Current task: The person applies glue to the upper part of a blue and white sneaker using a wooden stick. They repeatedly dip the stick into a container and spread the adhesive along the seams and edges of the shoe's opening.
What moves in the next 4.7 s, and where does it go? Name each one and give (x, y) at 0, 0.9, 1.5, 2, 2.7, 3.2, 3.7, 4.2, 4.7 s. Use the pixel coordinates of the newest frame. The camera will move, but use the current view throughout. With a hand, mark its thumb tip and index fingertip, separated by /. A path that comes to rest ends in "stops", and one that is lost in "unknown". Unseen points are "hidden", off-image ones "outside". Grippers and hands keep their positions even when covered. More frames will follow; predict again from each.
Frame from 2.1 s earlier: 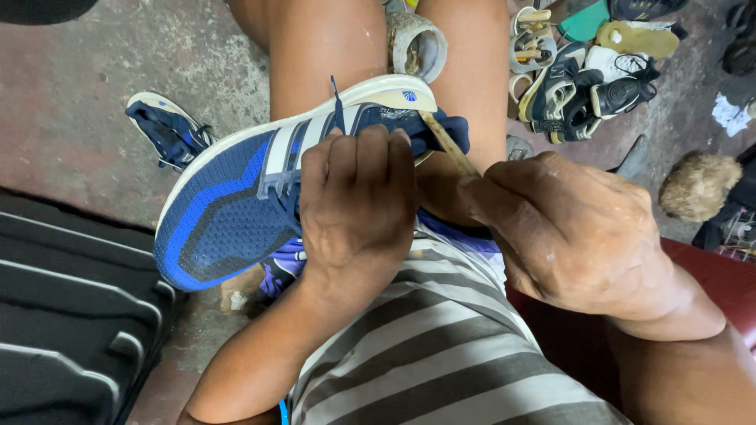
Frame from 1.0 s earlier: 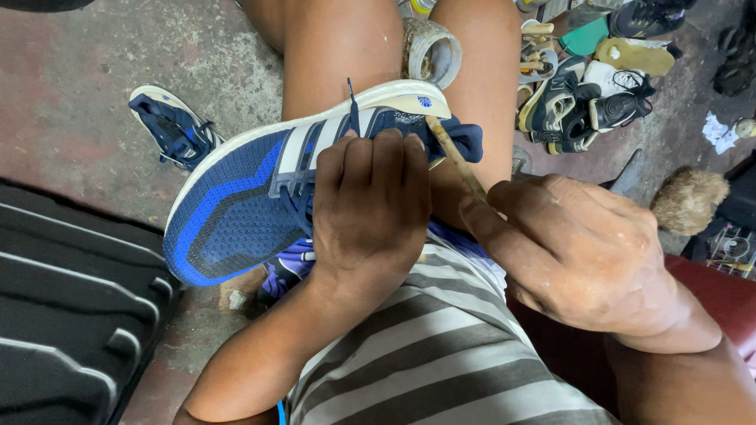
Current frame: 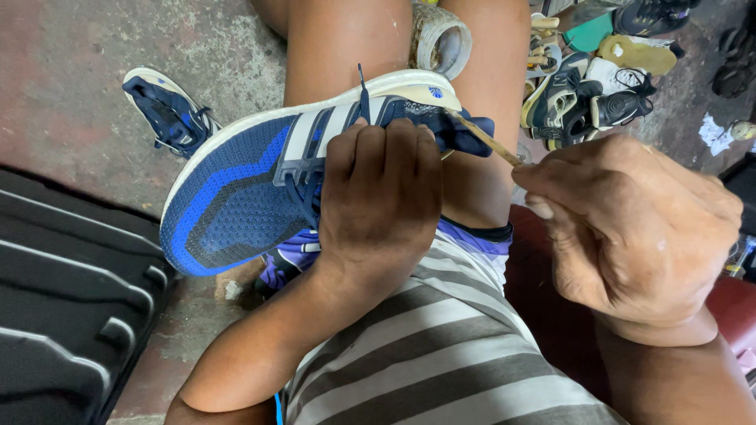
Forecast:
blue and white sneaker: (307, 172) (306, 169) (324, 162) (350, 148) (300, 172) (295, 177) (296, 173) (283, 179) (282, 178)
wooden glue stick: (515, 161) (507, 151) (595, 80) (474, 51) (553, 168) (469, 193) (476, 164) (409, 107) (345, 128)
left hand: (424, 159)/(419, 132) (424, 161)/(415, 134) (413, 163)/(409, 152) (419, 162)/(415, 141) (416, 177)/(413, 136) (412, 181)/(408, 134) (427, 175)/(415, 145) (422, 163)/(408, 162) (412, 178)/(412, 158)
right hand: (527, 179)/(532, 174) (521, 165)/(505, 144) (616, 79)/(613, 69) (479, 49)/(476, 48) (635, 219)/(615, 186) (477, 240)/(480, 221) (475, 194)/(468, 175) (419, 138)/(439, 117) (415, 151)/(404, 143)

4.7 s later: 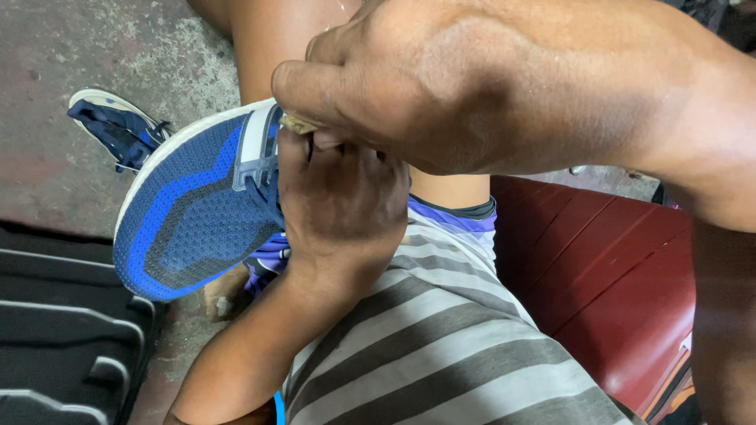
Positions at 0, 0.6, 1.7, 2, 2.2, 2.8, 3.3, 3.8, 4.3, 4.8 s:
blue and white sneaker: (250, 183) (249, 183) (260, 173) (259, 173) (256, 175) (284, 178) (313, 166) (298, 171) (290, 183) (289, 183)
wooden glue stick: (298, 122) (302, 82) (438, 125) (393, 154) (395, 102) (476, 40) (423, 39) (553, 43) (525, 153) (448, 161)
left hand: (385, 161)/(382, 141) (388, 154)/(381, 133) (380, 146)/(378, 146) (391, 150)/(385, 143) (384, 138)/(378, 134) (384, 154)/(376, 144) (383, 166)/(377, 139) (394, 161)/(386, 139) (393, 163)/(390, 136) (391, 165)/(391, 125)
right hand: (377, 134)/(364, 127) (331, 104)/(374, 85) (400, 150)/(419, 112) (397, 155)/(420, 134) (403, 138)/(412, 115) (486, 36)/(486, 23) (430, 43)/(423, 34) (634, 33)/(605, 37) (577, 192)/(582, 169) (488, 223)/(462, 194)

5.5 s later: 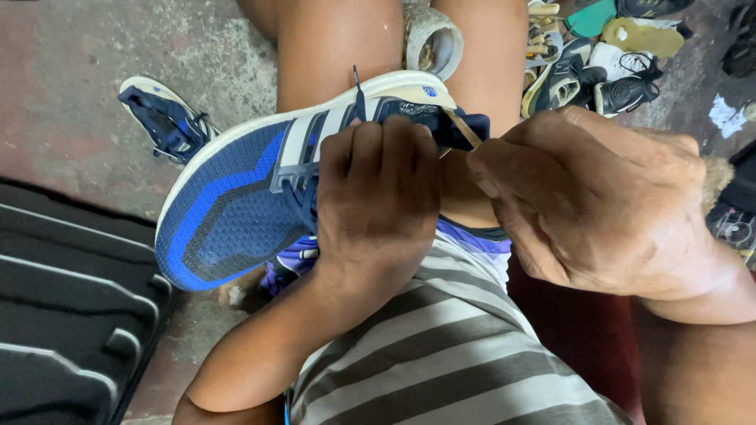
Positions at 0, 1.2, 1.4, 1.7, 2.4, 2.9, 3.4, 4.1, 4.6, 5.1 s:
blue and white sneaker: (300, 179) (294, 175) (288, 176) (296, 167) (309, 166) (307, 168) (311, 168) (303, 167) stops
wooden glue stick: (475, 142) (472, 179) (475, 174) (466, 162) (469, 176) (554, 195) (483, 185) (458, 173) (446, 184) (439, 176)
left hand: (426, 169)/(417, 132) (418, 166)/(412, 147) (412, 162)/(407, 151) (408, 163)/(410, 140) (409, 157)/(411, 137) (410, 152)/(413, 131) (416, 154)/(421, 120) (422, 170)/(413, 120) (418, 168)/(414, 122) (414, 167)/(412, 127)
right hand: (503, 177)/(489, 147) (509, 218)/(470, 195) (518, 218)/(478, 188) (506, 217)/(468, 187) (494, 223)/(472, 198) (590, 233)/(595, 202) (482, 218)/(506, 210) (446, 213)/(456, 205) (444, 215)/(424, 161) (429, 256)/(420, 176)

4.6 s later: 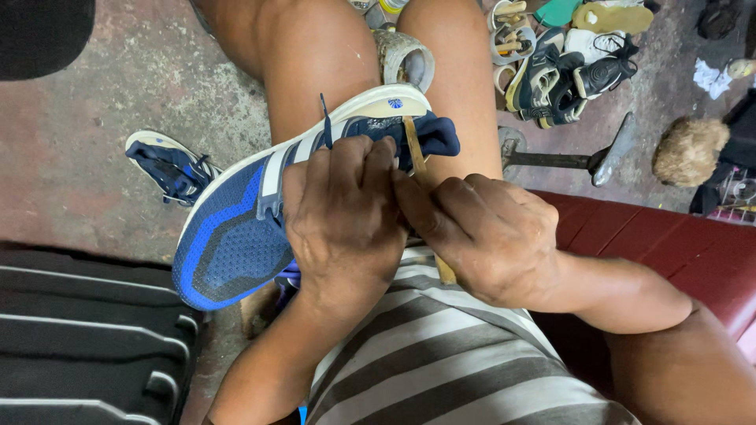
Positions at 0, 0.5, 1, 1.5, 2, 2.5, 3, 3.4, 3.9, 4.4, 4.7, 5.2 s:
blue and white sneaker: (291, 195) (293, 194) (289, 190) (298, 188) (334, 173) (346, 165) (351, 172) (349, 169) (362, 165) (356, 165) (347, 169) (348, 169)
wooden glue stick: (425, 191) (417, 185) (419, 191) (589, 83) (428, 86) (466, 70) (675, 83) (676, 110) (546, 208) (457, 194) (452, 196) (496, 204)
left hand: (400, 180)/(389, 139) (395, 179)/(388, 143) (391, 180)/(383, 143) (384, 172)/(380, 155) (398, 179)/(391, 156) (406, 168)/(398, 147) (394, 178)/(393, 159) (365, 189)/(366, 162) (393, 179)/(391, 161) (417, 167)/(411, 143) (416, 165)/(409, 140) (410, 166)/(404, 147)
right hand: (429, 220)/(401, 173) (420, 260)/(399, 188) (431, 244)/(397, 190) (572, 98)/(586, 76) (434, 95)/(430, 73) (479, 77)/(469, 63) (741, 95)/(712, 76) (725, 139)/(695, 110) (549, 252)/(562, 210) (458, 225)/(461, 199) (454, 231)/(450, 201) (499, 240)/(510, 220)

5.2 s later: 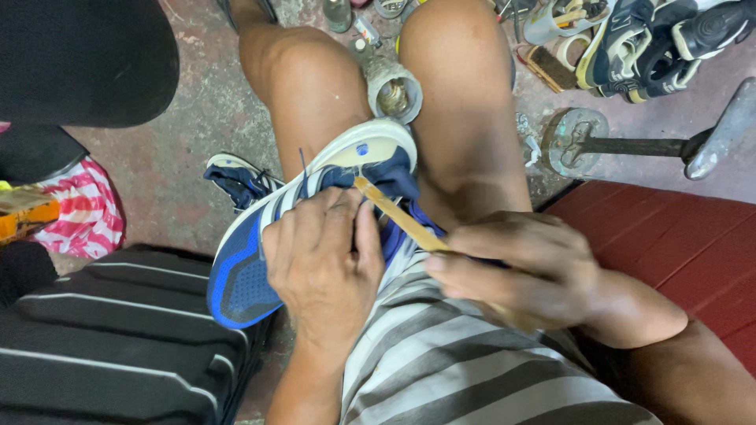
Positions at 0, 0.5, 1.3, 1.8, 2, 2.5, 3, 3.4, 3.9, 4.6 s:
blue and white sneaker: (300, 218) (335, 203) (335, 200) (335, 201) (336, 200) (336, 198) (336, 200) (337, 199) (333, 202) (300, 221)
wooden glue stick: (435, 246) (429, 107) (429, 110) (432, 91) (434, 96) (441, 85) (433, 82) (433, 88) (466, 75) (442, 249)
right hand: (443, 280)/(441, 266) (440, 136)/(428, 110) (445, 133)/(432, 112) (446, 109)/(439, 91) (430, 100)/(431, 90) (436, 95)/(432, 82) (433, 82)/(432, 75) (431, 96)/(428, 80) (495, 73)/(480, 61) (444, 280)/(459, 261)

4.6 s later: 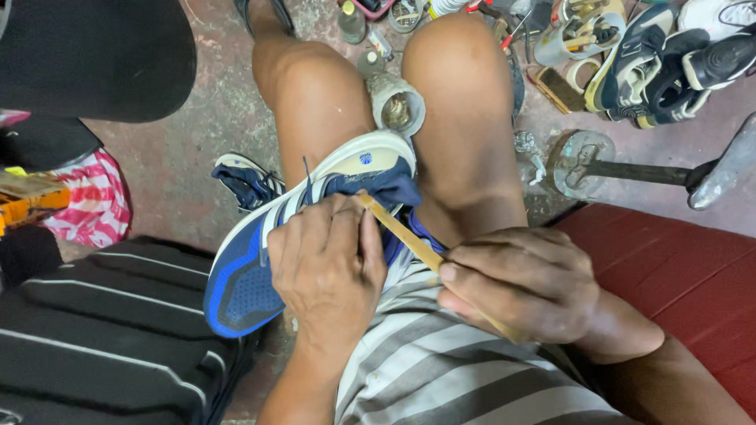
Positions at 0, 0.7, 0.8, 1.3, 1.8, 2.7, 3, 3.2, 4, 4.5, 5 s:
blue and white sneaker: (300, 227) (292, 229) (292, 227) (295, 228) (295, 228) (284, 237) (277, 238) (270, 239) (276, 235) (282, 226) (314, 215)
wooden glue stick: (435, 262) (405, 236) (407, 234) (402, 236) (404, 233) (391, 227) (384, 223) (425, 235) (364, 134) (391, 104) (550, 66)
left hand: (368, 212)/(356, 197) (367, 207)/(357, 191) (368, 208)/(357, 189) (368, 206)/(354, 194) (367, 206)/(356, 188) (362, 197)/(356, 192) (354, 198)/(350, 197) (347, 202)/(343, 196) (362, 207)/(351, 198) (362, 205)/(355, 198) (342, 226)/(334, 209)
right hand: (436, 292)/(450, 274) (403, 259)/(412, 246) (405, 258)/(414, 244) (400, 264)/(411, 249) (402, 261)/(410, 243) (384, 239)/(383, 230) (387, 243)/(380, 231) (442, 243)/(437, 232) (370, 176)/(379, 151) (396, 152)/(385, 120) (541, 68)/(548, 80)

